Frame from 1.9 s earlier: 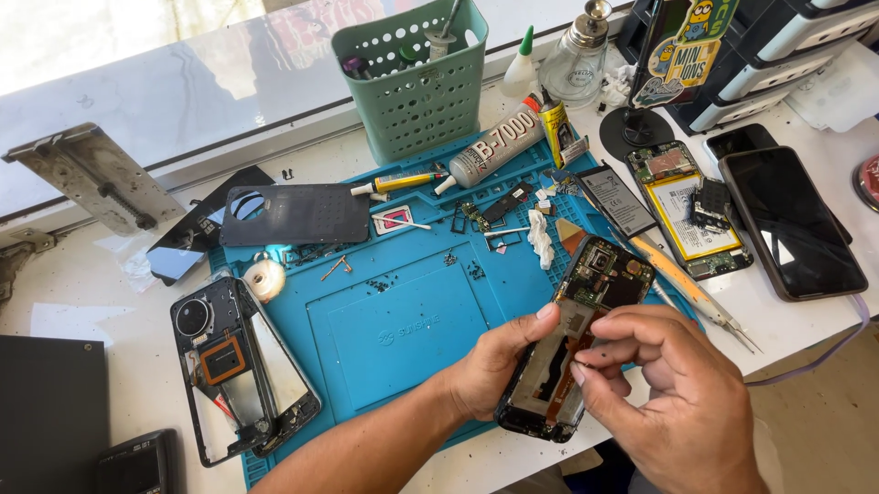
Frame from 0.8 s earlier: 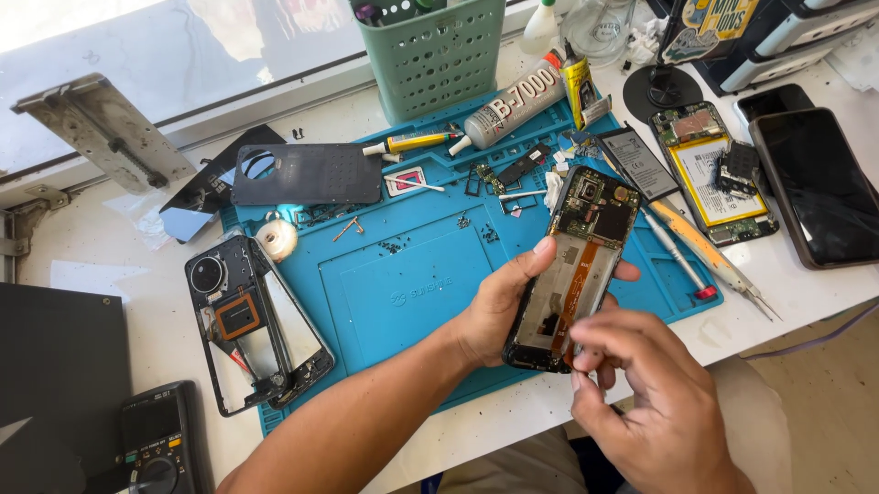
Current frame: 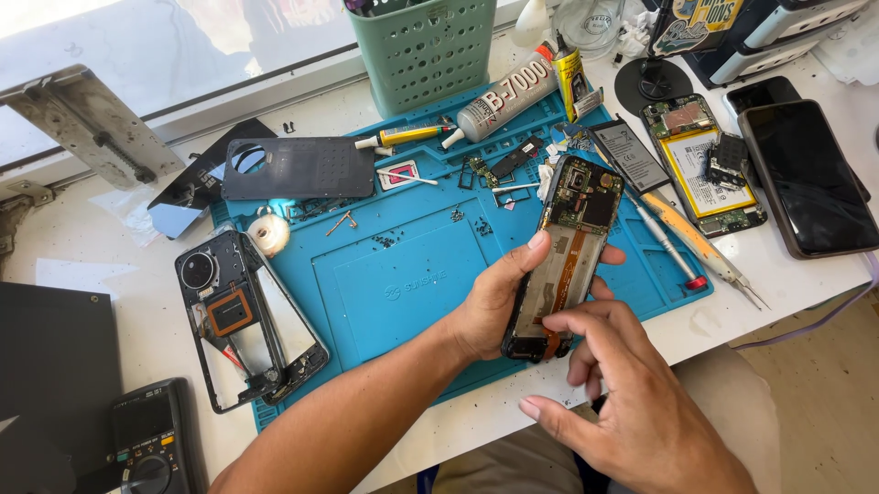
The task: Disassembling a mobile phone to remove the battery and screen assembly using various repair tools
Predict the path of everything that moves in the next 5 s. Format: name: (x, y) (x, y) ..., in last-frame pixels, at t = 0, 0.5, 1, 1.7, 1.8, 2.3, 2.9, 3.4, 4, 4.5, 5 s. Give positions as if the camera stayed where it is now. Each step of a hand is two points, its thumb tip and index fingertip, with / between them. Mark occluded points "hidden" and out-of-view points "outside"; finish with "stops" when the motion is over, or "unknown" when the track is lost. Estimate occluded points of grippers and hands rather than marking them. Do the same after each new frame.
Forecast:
opened phone with black screen and flex cable: (563, 259) (543, 253) (562, 233) (575, 230) (574, 231) (575, 235) (567, 234) (565, 233) (563, 235) (571, 258) (521, 278)
left hand: (541, 236)/(617, 258) (519, 222)/(586, 241) (577, 252)/(557, 187) (601, 276)/(572, 202) (599, 279)/(569, 206) (599, 280)/(569, 203) (597, 287)/(569, 206) (593, 288)/(570, 216) (588, 290)/(566, 213) (509, 213)/(523, 191) (423, 170)/(525, 177)
right hand: (532, 404)/(547, 325) (512, 364)/(538, 316) (589, 332)/(577, 284) (623, 327)/(603, 279) (622, 329)/(601, 286) (625, 332)/(603, 294) (622, 334)/(598, 302) (620, 333)/(597, 303) (617, 334)/(594, 304) (658, 345)/(609, 308) (633, 345)/(600, 297)

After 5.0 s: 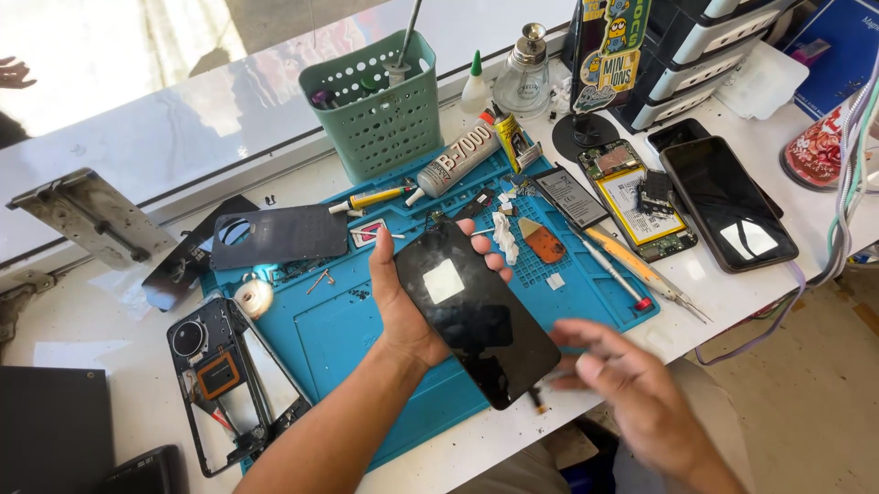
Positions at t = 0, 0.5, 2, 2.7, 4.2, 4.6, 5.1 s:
opened phone with black screen and flex cable: (475, 313) (509, 347) (480, 331) (569, 430) (554, 403) (489, 330) (487, 317)
brown-handled metal pry blade: (541, 240) (541, 240) (592, 234) hidden (531, 246) stops
light blue patterned pry tool: (522, 185) (522, 185) (522, 185) (522, 185) hidden (543, 178) (640, 332)
left hand: (381, 229)/(469, 226) (438, 242)/(521, 266) (426, 301)/(544, 278) (562, 487)/(636, 410) (541, 445)/(629, 384) (453, 309)/(547, 284) (432, 264)/(521, 255)
right hand: (585, 364)/(558, 324) (655, 324)/(639, 307) (609, 229)/(593, 211) (537, 241)/(538, 228) (520, 191)/(515, 182) (553, 158)/(569, 151) (649, 314)/(647, 273)

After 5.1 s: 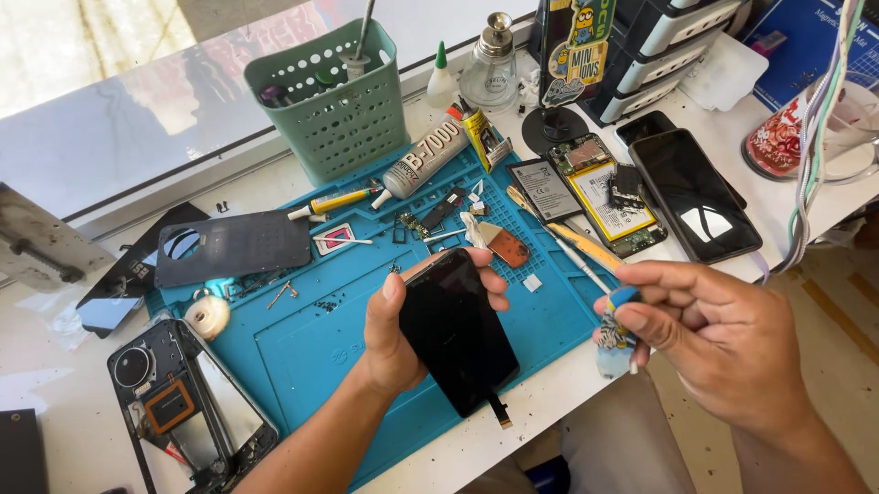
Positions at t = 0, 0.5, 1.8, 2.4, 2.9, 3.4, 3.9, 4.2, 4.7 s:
opened phone with black screen and flex cable: (457, 331) (459, 335) (455, 356) stops
light blue patterned pry tool: (615, 336) (619, 345) (561, 324) (518, 315) (517, 287) (515, 265) (515, 277) stops
left hand: (394, 278)/(491, 261) (403, 295)/(502, 270) (393, 335)/(519, 289) (408, 341)/(523, 301) (402, 324)/(519, 313) (409, 326)/(520, 316) (409, 326)/(522, 314) (413, 325)/(522, 302) (411, 319)/(523, 302)
right hand: (623, 318)/(620, 274) (620, 331)/(618, 285) (539, 315)/(530, 304) (521, 296)/(485, 298) (534, 279)/(489, 281) (504, 282)/(493, 262) (505, 291)/(492, 277) stops

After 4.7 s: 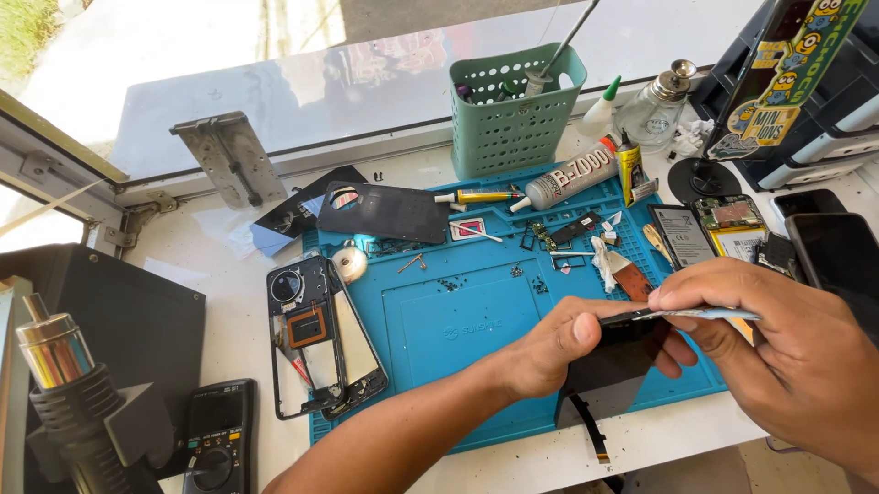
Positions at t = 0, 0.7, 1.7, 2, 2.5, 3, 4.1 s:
opened phone with black screen and flex cable: (610, 366) (613, 366) (621, 354) (638, 337) (654, 328) (662, 337) (655, 344)
light blue patterned pry tool: (702, 314) (696, 327) (716, 350) (710, 312) (719, 288) (718, 292) (716, 319)
left hand: (592, 317)/(684, 336) (598, 322)/(679, 349) (616, 361)/(689, 336) (673, 366)/(645, 268) (706, 359)/(662, 299) (700, 355)/(665, 307) (678, 358)/(664, 299)
right hand: (687, 315)/(665, 302) (686, 321)/(660, 311) (715, 339)/(678, 332) (703, 320)/(692, 314) (702, 321)/(685, 272) (716, 308)/(709, 312) (712, 329)/(707, 326)

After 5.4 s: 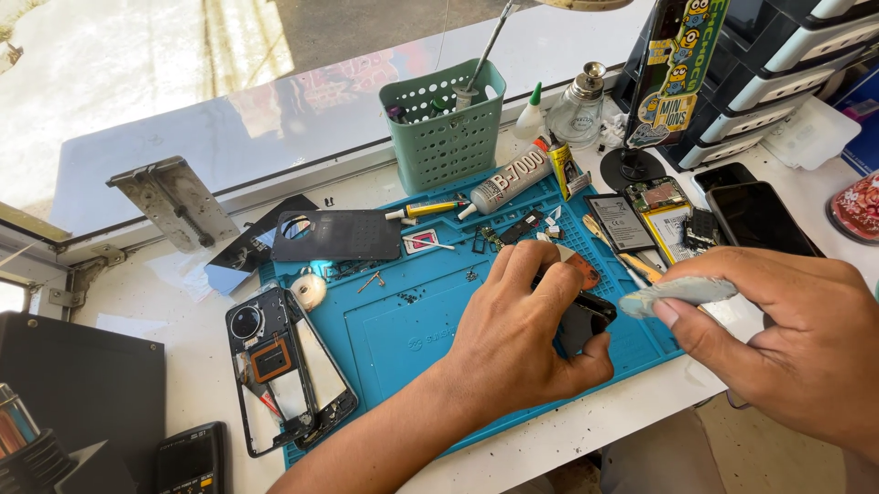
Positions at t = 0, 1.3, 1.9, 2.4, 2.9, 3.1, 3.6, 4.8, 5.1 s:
light blue patterned pry tool: (677, 294) (673, 299) (582, 280) stops
left hand: (602, 340)/(586, 277) (597, 338)/(579, 271) (597, 342)/(574, 282) (597, 338)/(576, 284) (594, 333)/(574, 283) (596, 338)/(572, 285) (602, 331)/(568, 288) (596, 345)/(566, 298) (602, 350)/(568, 296)
right hand: (660, 299)/(659, 288) (660, 297)/(659, 294) (612, 286)/(591, 255) (631, 326)/(609, 311) (626, 308)/(623, 299) (632, 312)/(629, 304) outside (871, 348)/outside outside

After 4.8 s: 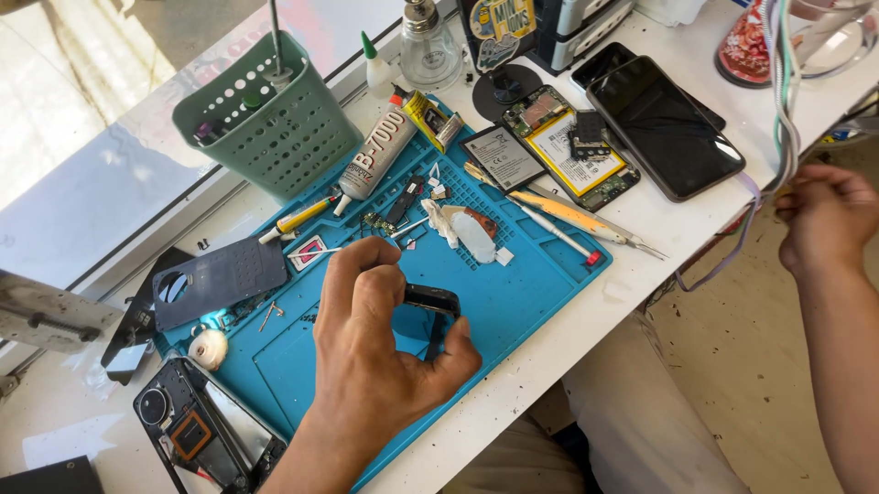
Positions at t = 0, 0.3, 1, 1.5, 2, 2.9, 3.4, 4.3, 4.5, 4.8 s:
opened phone with black screen and flex cable: (422, 313) (426, 312) (427, 317) (431, 309) (443, 322) (453, 330) (457, 329) (436, 300) (426, 299) (412, 306)
left hand: (457, 324)/(399, 292) (465, 327)/(403, 288) (462, 325)/(397, 306) (471, 312)/(399, 303) (478, 323)/(405, 318) (489, 353)/(442, 310) (476, 348)/(434, 315) (452, 319)/(404, 293) (441, 318)/(397, 289) (446, 315)/(392, 291)
right hand: (796, 189)/(807, 173) (874, 192)/outside outside (838, 289)/(847, 287) (821, 309)/(840, 304) (501, 361)/(461, 287) (494, 340)/(460, 299) (478, 292)/(452, 262) (462, 295)/(438, 261) (484, 274)/(450, 248)

